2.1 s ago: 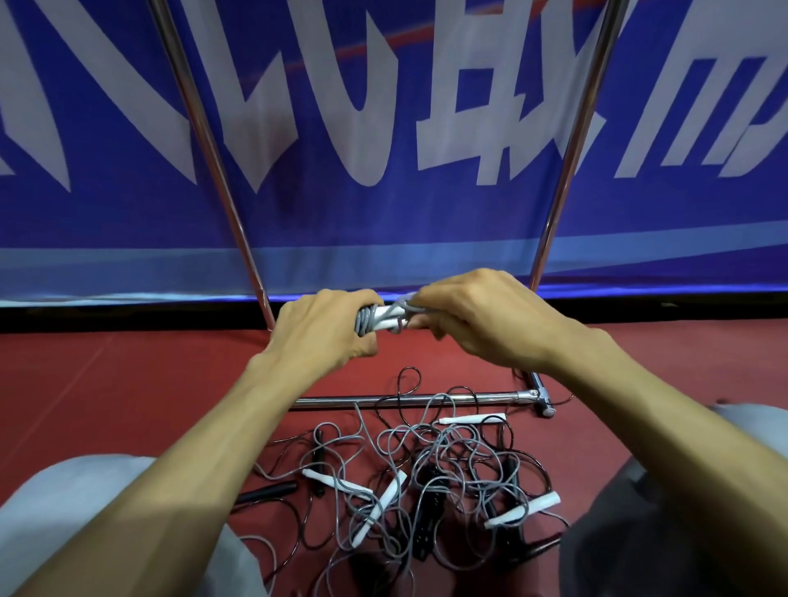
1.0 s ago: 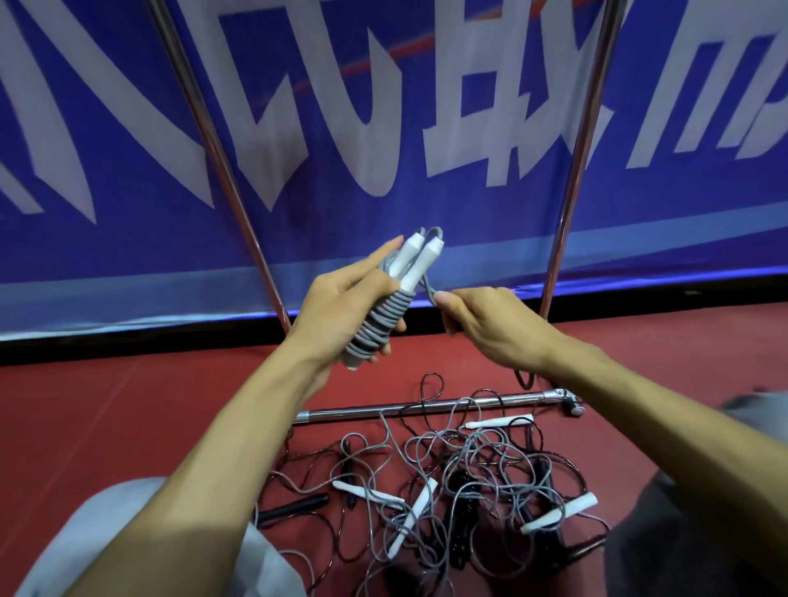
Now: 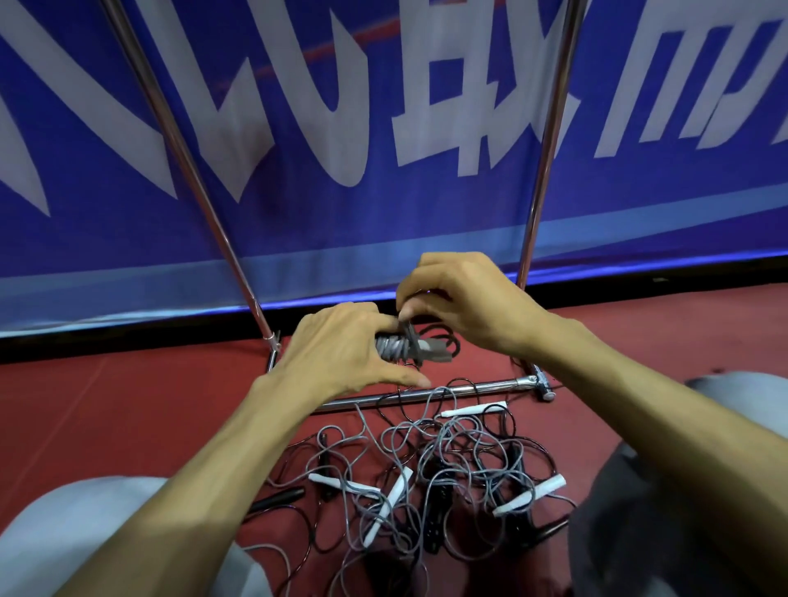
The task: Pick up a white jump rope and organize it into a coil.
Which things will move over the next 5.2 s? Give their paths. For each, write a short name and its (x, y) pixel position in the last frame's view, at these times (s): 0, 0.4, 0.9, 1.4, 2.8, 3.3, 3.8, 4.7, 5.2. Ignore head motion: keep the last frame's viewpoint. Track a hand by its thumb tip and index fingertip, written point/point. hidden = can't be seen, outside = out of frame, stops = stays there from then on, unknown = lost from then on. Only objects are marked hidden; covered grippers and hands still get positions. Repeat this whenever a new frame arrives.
white-handled jump rope with grey cord: (401, 346) (383, 303) (361, 303) (382, 314) (388, 305) (402, 300) (410, 307) (378, 319) (343, 272)
left hand: (436, 377)/(411, 329) (410, 302)/(397, 310) (370, 262)/(384, 259) (409, 291)/(403, 279) (408, 278)/(399, 242) (426, 290)/(416, 251) (420, 314)/(426, 267) (398, 302)/(392, 283) (370, 248)/(368, 217)
right hand: (400, 305)/(401, 307) (423, 261)/(421, 281) (406, 280)/(408, 273) (430, 252)/(421, 194) (407, 252)/(416, 250) (429, 263)/(438, 258) (420, 296)/(433, 262) (436, 235)/(456, 248) (396, 158)/(389, 138)

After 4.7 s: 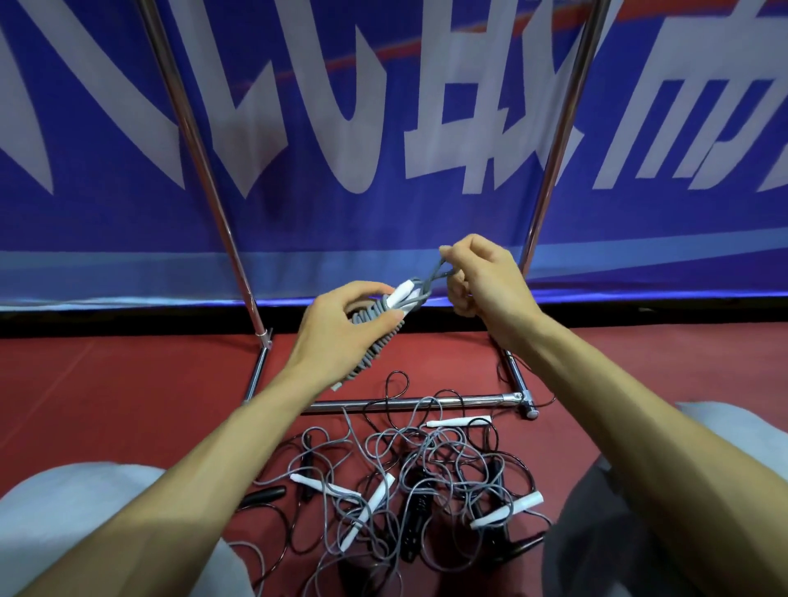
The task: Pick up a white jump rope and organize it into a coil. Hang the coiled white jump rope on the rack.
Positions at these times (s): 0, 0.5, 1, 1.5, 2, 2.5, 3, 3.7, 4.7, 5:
white-handled jump rope with grey cord: (379, 326) (351, 278) outside outside outside outside outside hidden hidden hidden
white-handled jump rope with grey cord: (383, 494) (383, 494) (383, 494) (383, 494) (383, 494) (383, 494) (383, 494) (383, 494) (385, 500) (362, 475)
left hand: (400, 312)/(396, 292) (380, 258)/(380, 228) outside outside outside outside outside (344, 336)/(352, 328) (388, 498)/(376, 493) (365, 459)/(359, 456)
right hand: (442, 251)/(460, 265) (413, 176)/(409, 158) outside outside outside outside outside (395, 323)/(393, 319) (392, 475)/(385, 480) (404, 471)/(391, 476)

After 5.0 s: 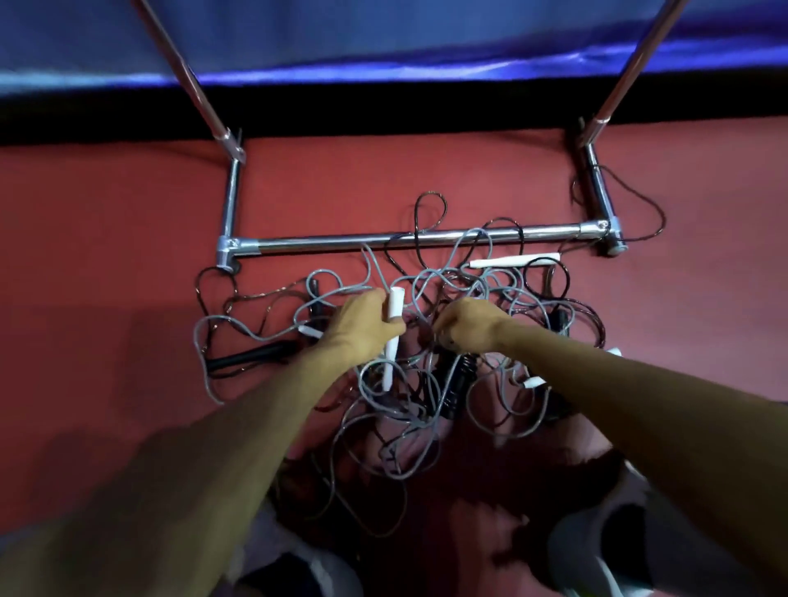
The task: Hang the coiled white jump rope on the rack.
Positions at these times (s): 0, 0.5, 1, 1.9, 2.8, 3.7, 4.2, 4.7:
left hand: (397, 320)/(388, 317) outside outside outside unknown
right hand: (450, 333)/(431, 336) (426, 112)/(431, 121) outside outside (564, 48)/outside unknown

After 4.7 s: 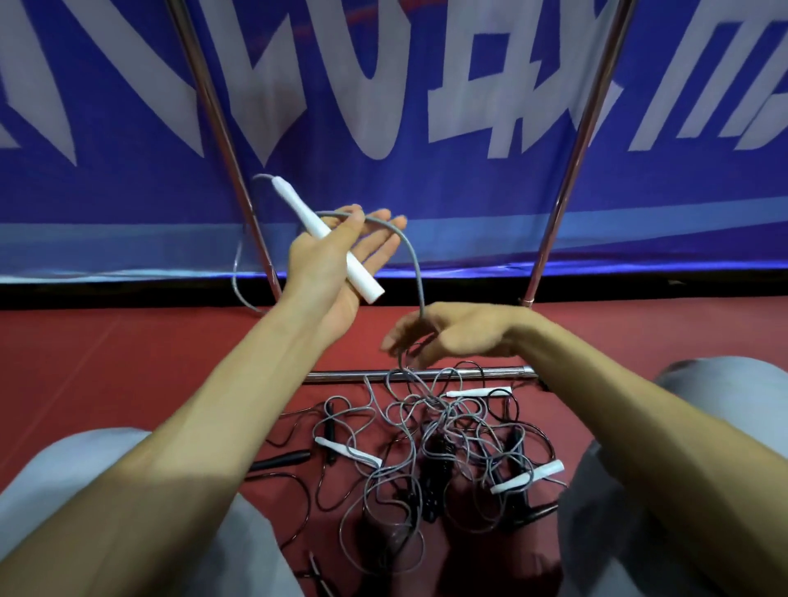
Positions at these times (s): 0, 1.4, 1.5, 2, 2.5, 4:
white-handled jump rope with grey cord: (332, 244) (347, 248) (322, 241) (251, 258) (385, 286) (302, 288)
left hand: (364, 214)/(361, 214) (379, 231)/(382, 233) (354, 218)/(354, 220) (269, 225)/(276, 218) (416, 270)/(430, 274) (316, 260)/(324, 259)
right hand: (416, 362)/(390, 354) (418, 264)/(410, 298) (408, 286)/(404, 311) (451, 299)/(445, 313) (489, 218)/(482, 215) (466, 260)/(461, 250)

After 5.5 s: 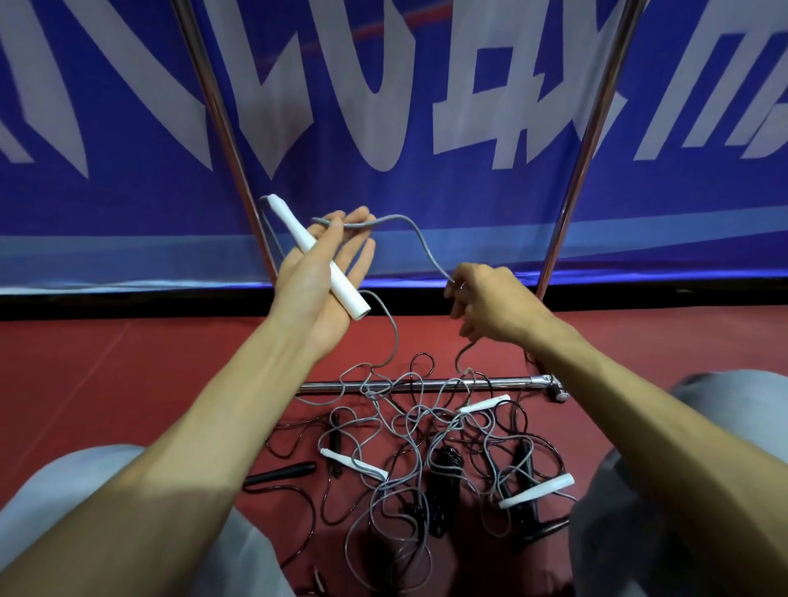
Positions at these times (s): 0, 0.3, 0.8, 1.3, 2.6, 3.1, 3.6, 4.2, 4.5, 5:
white-handled jump rope with grey cord: (321, 259) (374, 291) (428, 335) (351, 281) (428, 331) (412, 327) (416, 300) (422, 291) (432, 283) (348, 216)
left hand: (342, 220)/(344, 219) (413, 270)/(415, 258) (459, 336)/(462, 340) (374, 249)/(375, 247) (442, 338)/(463, 316) (442, 304)/(450, 310) (416, 308)/(417, 297) (423, 312)/(414, 304) (425, 301)/(400, 312) (368, 230)/(371, 263)
right hand: (466, 301)/(449, 300) (466, 242)/(443, 244) (488, 223)/(472, 219) (441, 268)/(419, 300) (495, 239)/(483, 215) (512, 237)/(500, 226) (457, 224)/(449, 253) (449, 240)/(447, 236) (478, 230)/(477, 224) (409, 265)/(415, 293)

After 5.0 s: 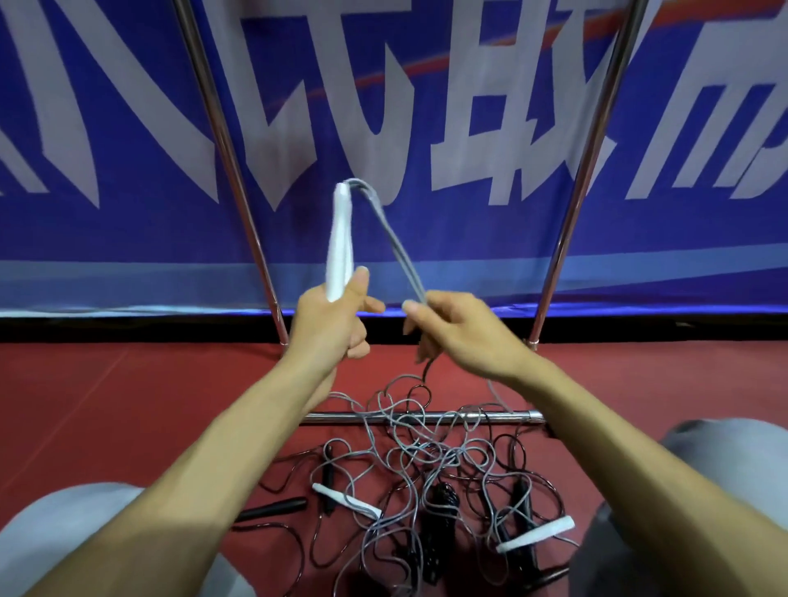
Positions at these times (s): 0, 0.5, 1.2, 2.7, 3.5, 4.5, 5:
white-handled jump rope with grey cord: (343, 256) (324, 259) (462, 368) (430, 353) (368, 286) (433, 359) (398, 288)
left hand: (362, 269)/(365, 301) (351, 272)/(340, 288) (453, 332)/(420, 393) (416, 381)/(385, 366) (353, 311)/(361, 277) (424, 384)/(412, 367) (393, 304)/(406, 266)
right hand: (402, 304)/(407, 331) (409, 343)/(436, 361) (444, 312)/(463, 297) (426, 323)/(461, 320) (414, 348)/(425, 351) (425, 308)/(451, 320) (434, 275)/(429, 302)

